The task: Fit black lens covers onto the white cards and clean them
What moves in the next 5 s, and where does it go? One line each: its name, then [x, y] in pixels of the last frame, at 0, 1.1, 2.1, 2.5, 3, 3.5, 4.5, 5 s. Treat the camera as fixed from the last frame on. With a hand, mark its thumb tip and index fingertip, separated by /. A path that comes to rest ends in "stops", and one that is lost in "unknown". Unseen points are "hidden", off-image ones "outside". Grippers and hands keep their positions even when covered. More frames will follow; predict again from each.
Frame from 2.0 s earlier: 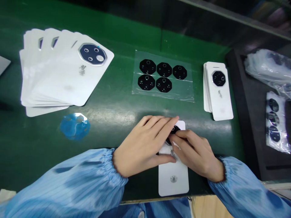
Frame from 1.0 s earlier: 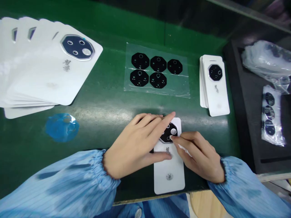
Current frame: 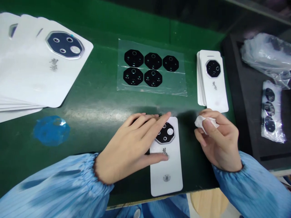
crumpled white wipe: [205, 124] [178, 152] [182, 155] stops
black octagonal lens cover: [133, 76] [133, 76] [133, 76] [133, 76] [133, 76] [135, 76] [133, 63] [168, 133]
left hand: [168, 155]/[170, 114] [170, 160]/[169, 116] [161, 136]/[163, 109] [133, 84]/[129, 77] [144, 83]/[125, 70] [143, 85]/[128, 66] [147, 85]/[137, 50] [166, 146]/[176, 121]
right hand: [204, 120]/[202, 119] [189, 155]/[183, 159] [192, 147]/[185, 141] [196, 136]/[192, 134] [203, 116]/[198, 116] [193, 107]/[188, 109] [186, 111]/[180, 99] [186, 169]/[181, 118]

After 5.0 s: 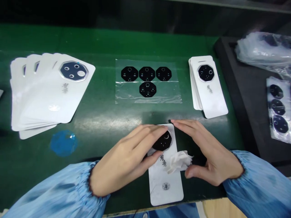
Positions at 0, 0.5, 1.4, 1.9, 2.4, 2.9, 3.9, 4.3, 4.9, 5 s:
left hand: [161, 153]/[168, 129] [162, 153]/[169, 131] [161, 151]/[171, 130] [159, 150]/[166, 120] [158, 149]/[165, 119] [158, 148]/[167, 119] [156, 146]/[167, 117] [157, 145]/[167, 116] [159, 146]/[164, 116] [159, 149]/[164, 118]
right hand: [181, 176]/[174, 125] [174, 177]/[171, 127] [174, 178]/[170, 128] [173, 178]/[173, 125] [173, 178]/[171, 126] [173, 178]/[169, 127] [173, 178]/[169, 128] [172, 176]/[168, 128] [169, 191]/[159, 143] [167, 189]/[159, 143]

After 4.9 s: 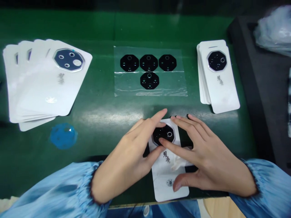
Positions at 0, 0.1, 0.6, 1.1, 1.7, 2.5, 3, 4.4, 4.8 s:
white phone back card: [168, 159] [168, 159] [168, 159] [168, 159] [168, 159] [162, 146] [165, 147] [145, 165] [148, 149]
crumpled white wipe: [180, 162] [180, 162] hidden hidden hidden [181, 145] [194, 140] [182, 167] [186, 149]
black octagonal lens cover: [164, 134] [163, 135] [163, 135] [162, 134] [161, 133] [157, 124] [153, 121] [135, 141] [133, 130]
left hand: [161, 142]/[168, 110] [161, 145]/[167, 112] [164, 153]/[162, 114] [164, 154]/[161, 113] [164, 154]/[161, 113] [155, 142]/[146, 96] [157, 146]/[142, 103] [111, 123]/[124, 117] [94, 119]/[112, 99]
right hand: [171, 189]/[161, 139] [169, 186]/[161, 139] [154, 164]/[155, 131] [156, 171]/[154, 134] [159, 165]/[153, 135] [174, 158]/[168, 151] [170, 154]/[174, 140] [145, 174]/[151, 169] [154, 151]/[161, 151]

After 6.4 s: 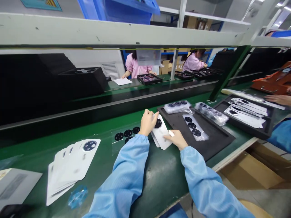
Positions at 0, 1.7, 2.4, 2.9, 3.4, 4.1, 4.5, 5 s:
white phone back card: [162, 131] [137, 115] [137, 106] [137, 107] [136, 106] [138, 105] [142, 104] [142, 103]
crumpled white wipe: [171, 133] [151, 119] hidden hidden hidden hidden hidden hidden
black octagonal lens cover: [157, 123] [132, 106] [136, 102] [135, 103] [133, 103] [137, 102] [140, 100] [141, 100]
stack of white cards with black lens covers: [160, 133] [135, 117] [137, 107] [138, 108] [138, 108] [141, 107] [143, 106] [143, 105]
left hand: [158, 114]/[155, 114] [126, 116]/[132, 114] [148, 152]/[149, 145] [149, 153]/[150, 145] stops
right hand: [162, 135]/[163, 134] [144, 118]/[142, 119] [140, 109]/[142, 108] [143, 110]/[146, 109] [144, 111]/[147, 109] [144, 107]/[146, 106] [145, 106]/[148, 105] [147, 104]/[150, 103]

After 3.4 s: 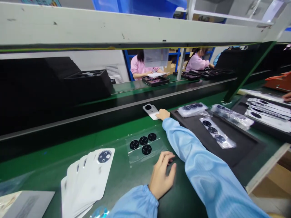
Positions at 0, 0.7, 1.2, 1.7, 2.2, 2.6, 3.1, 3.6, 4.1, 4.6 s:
white phone back card: [152, 111] [153, 109] [156, 108] [157, 107] [167, 109] stops
crumpled white wipe: hidden hidden hidden hidden hidden [201, 139] [170, 148] [170, 151] [165, 166] [163, 170]
black octagonal lens cover: [148, 107] [151, 106] [154, 104] [156, 104] [163, 105] stops
stack of white cards with black lens covers: [152, 113] [154, 111] [157, 110] [158, 109] [169, 111] stops
white phone back card: [100, 174] [100, 174] [100, 174] [100, 174] [100, 174] [100, 174] [100, 174] [93, 170] [161, 196] [165, 199]
blue protective film: [105, 156] [105, 156] [105, 156] [105, 156] [105, 156] [105, 156] [105, 156] [98, 151] [155, 172] [157, 175]
left hand: [174, 166]/[177, 158] [173, 166]/[176, 159] [172, 166]/[177, 160] [172, 165]/[176, 160] [173, 165]/[177, 160] [173, 164]/[177, 160] [144, 159]/[141, 154] [85, 166]/[79, 164] [155, 201]/[148, 177] [157, 167]/[154, 164]
right hand: [157, 115]/[160, 113] [155, 111]/[158, 109] [157, 110]/[159, 108] [159, 107]/[162, 106] unknown

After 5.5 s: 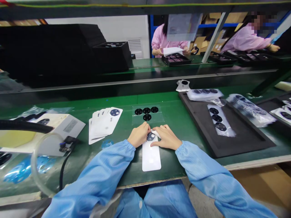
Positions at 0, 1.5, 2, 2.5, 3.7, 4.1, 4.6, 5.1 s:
crumpled white wipe: [156, 133] [155, 132] [156, 133] [156, 133] [161, 138] [163, 135] [162, 136] [161, 138]
blue protective film: [151, 136] [150, 136] [150, 136] [150, 135] [104, 144] stops
left hand: [151, 132]/[150, 130] [151, 130]/[149, 129] [152, 131]/[150, 129] [148, 136]/[148, 137] [152, 148]/[148, 131] [154, 149]/[149, 128] stops
right hand: [150, 147]/[152, 132] [152, 148]/[151, 131] [152, 147]/[151, 131] [152, 147]/[152, 131] [161, 137]/[153, 137] stops

